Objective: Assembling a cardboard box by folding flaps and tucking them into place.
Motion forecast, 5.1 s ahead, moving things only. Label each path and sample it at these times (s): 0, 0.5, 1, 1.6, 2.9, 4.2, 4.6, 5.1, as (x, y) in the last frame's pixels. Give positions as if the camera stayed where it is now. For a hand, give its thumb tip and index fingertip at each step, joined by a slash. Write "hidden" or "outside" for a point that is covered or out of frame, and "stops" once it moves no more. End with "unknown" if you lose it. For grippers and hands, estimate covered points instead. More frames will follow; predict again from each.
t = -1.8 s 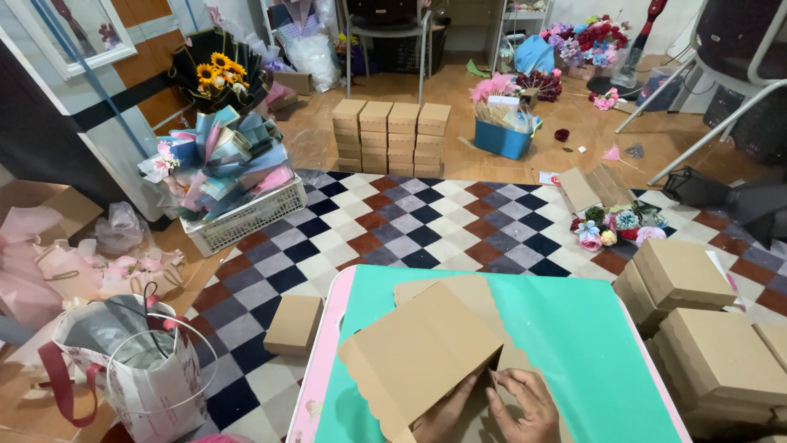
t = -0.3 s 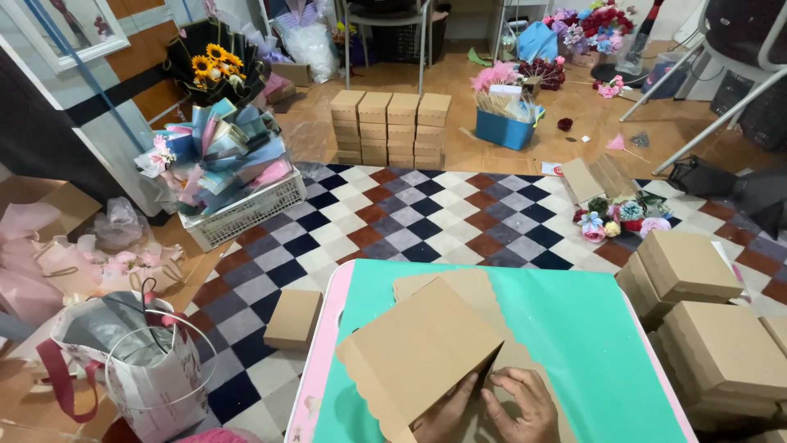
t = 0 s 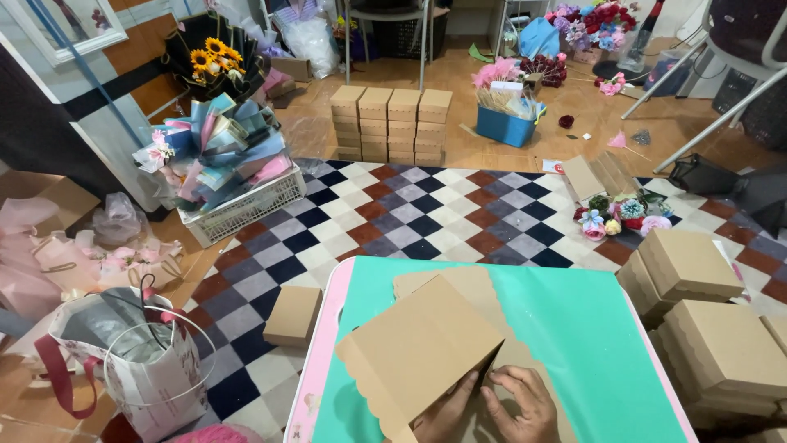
brown cardboard box with scalloped lid: (424, 352) (414, 344) (426, 344) (443, 378) (428, 389) (421, 398) (424, 405) (421, 410)
left hand: (467, 374)/(472, 355) (459, 357)/(445, 331) (445, 353)/(447, 359) (489, 392)/(480, 371) (486, 409)/(499, 410) (479, 419)/(482, 394) (487, 420)/(489, 390) (483, 423)/(497, 411)
right hand: (486, 390)/(491, 377) (486, 387)/(491, 369) (495, 416)/(517, 364) (518, 399)/(517, 393) (506, 414)/(505, 408) (500, 420)/(495, 415) (506, 418)/(501, 415) (510, 427)/(507, 427)

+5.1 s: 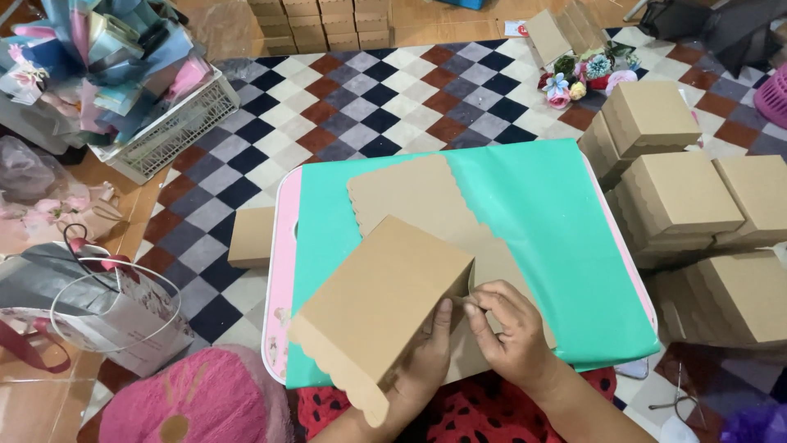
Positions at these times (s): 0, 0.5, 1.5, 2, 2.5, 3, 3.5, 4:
brown cardboard box with scalloped lid: (386, 305) (384, 309) (383, 313) (383, 313) (382, 312) (385, 311) (403, 309) (400, 276)
left hand: (448, 305)/(462, 291) (449, 303)/(463, 316) (445, 307)/(448, 285) (447, 308)/(448, 284) (445, 303)/(461, 322) (446, 309)/(443, 282) (458, 330)/(453, 294) (393, 280)/(387, 253)
right hand: (471, 305)/(469, 306) (465, 304)/(465, 304) (465, 307)/(464, 306) (466, 303)/(466, 299) (459, 305)/(466, 301) (459, 310)/(462, 304) (460, 328)/(461, 296) (459, 351)/(488, 287)

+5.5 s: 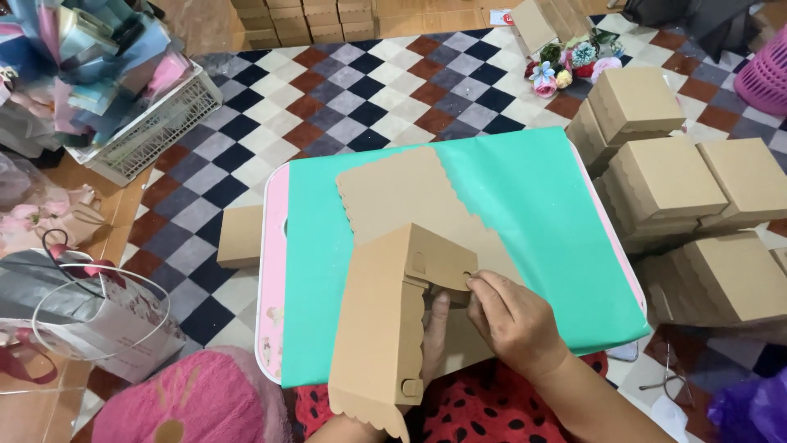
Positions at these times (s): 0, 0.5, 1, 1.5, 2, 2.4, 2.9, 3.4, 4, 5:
brown cardboard box with scalloped lid: (396, 302) (395, 298) (394, 258) (396, 264) (398, 265) (398, 265) (396, 275) (392, 278) (392, 273) (400, 271)
left hand: (449, 296)/(433, 271) (443, 292)/(433, 277) (431, 285)/(431, 282) (455, 301)/(450, 309) (454, 301)/(442, 306) (452, 301)/(440, 298) (451, 304)/(451, 303) (444, 296)/(444, 275) (421, 298)/(428, 286) (443, 312)/(437, 296)
right hand: (476, 289)/(473, 282) (470, 280)/(470, 268) (467, 288)/(463, 283) (468, 286)/(473, 291) (465, 291)/(470, 296) (462, 295)/(464, 297) (462, 304)/(463, 300) (465, 302)/(459, 296) (473, 304)/(455, 300) (462, 308)/(451, 301)

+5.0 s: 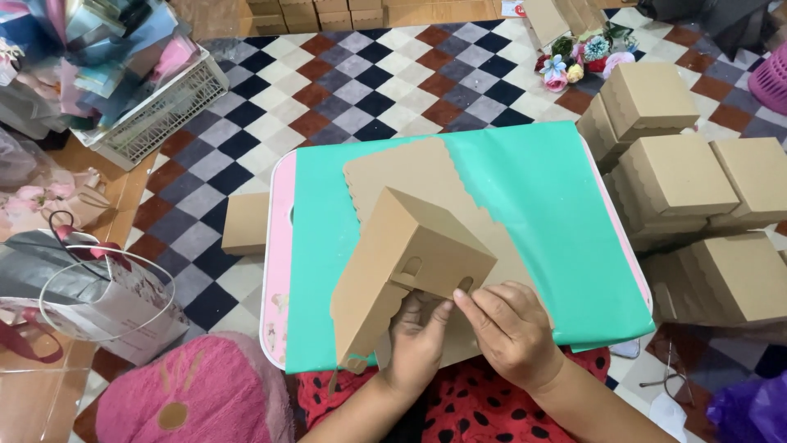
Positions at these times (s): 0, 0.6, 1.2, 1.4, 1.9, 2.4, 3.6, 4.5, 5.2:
brown cardboard box with scalloped lid: (408, 261) (416, 260) (473, 272) (449, 265) (457, 271) (459, 276) (439, 241) (463, 246) (537, 217)
left hand: (449, 304)/(444, 287) (451, 296)/(445, 302) (510, 389)/(501, 361) (456, 350)/(462, 318) (445, 338)/(446, 355) (454, 341)/(452, 360) (412, 301)/(380, 255) (403, 249)/(399, 222) (416, 267)/(461, 283)
right hand: (471, 299)/(460, 291) (463, 306)/(474, 280) (538, 260)/(542, 266) (518, 283)/(520, 296) (524, 274)/(538, 280) (477, 257)/(486, 236) (501, 291)/(497, 270) (516, 235)/(522, 200) (540, 230)/(513, 235)

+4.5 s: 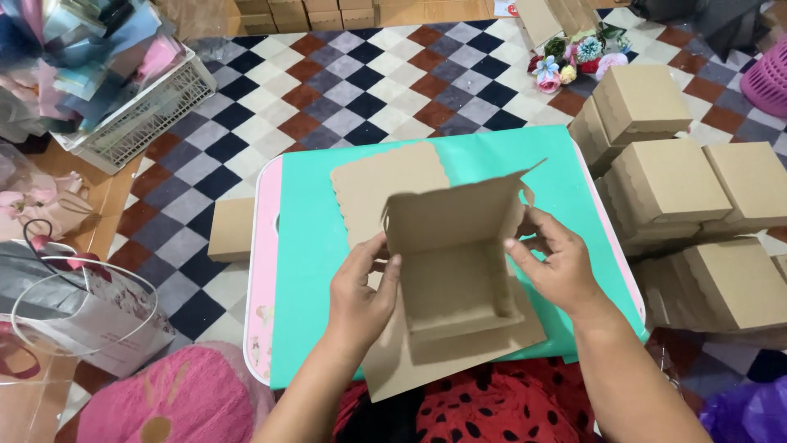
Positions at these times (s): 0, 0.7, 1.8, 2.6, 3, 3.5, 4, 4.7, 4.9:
brown cardboard box with scalloped lid: (455, 256) (531, 228) (507, 245) (511, 250) (508, 260) (421, 276) stops
left hand: (393, 260)/(389, 232) (406, 278)/(453, 294) (446, 302)/(449, 300) (467, 300)/(457, 300) (486, 337)/(482, 345) (464, 296)/(464, 294) (482, 296)/(480, 293) (485, 308)/(483, 307) (486, 309)/(483, 309)
right hand: (510, 243)/(516, 207) (534, 241)/(505, 247) (491, 294)/(483, 293) (489, 312)/(497, 311) (523, 357)/(525, 349) (490, 302)/(492, 302) (504, 301)/(506, 310) (502, 307)/(513, 318) (498, 309)/(511, 316)

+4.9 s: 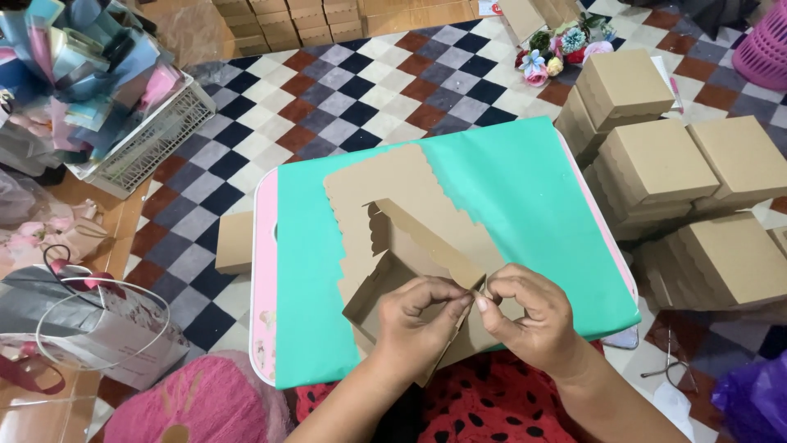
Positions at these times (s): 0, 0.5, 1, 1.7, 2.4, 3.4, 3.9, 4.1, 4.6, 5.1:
brown cardboard box with scalloped lid: (406, 273) (407, 276) (410, 277) (411, 272) (412, 269) (436, 281) (458, 287) stops
left hand: (469, 299)/(466, 299) (468, 309)/(464, 305) (466, 310)/(463, 312) (469, 303)/(465, 305) (454, 297)/(448, 302) (374, 271)/(367, 253) (398, 292)/(404, 265) (419, 295)/(421, 272) (435, 306)/(437, 284) (412, 306)/(433, 283)
right hand: (478, 298)/(491, 304) (477, 300)/(486, 305) (472, 306)/(484, 310) (480, 310)/(484, 311) (481, 315)/(487, 283) (500, 282)/(526, 234) (525, 254)/(574, 235) (469, 342)/(470, 311) (487, 278)/(490, 290) (487, 274)/(488, 278)

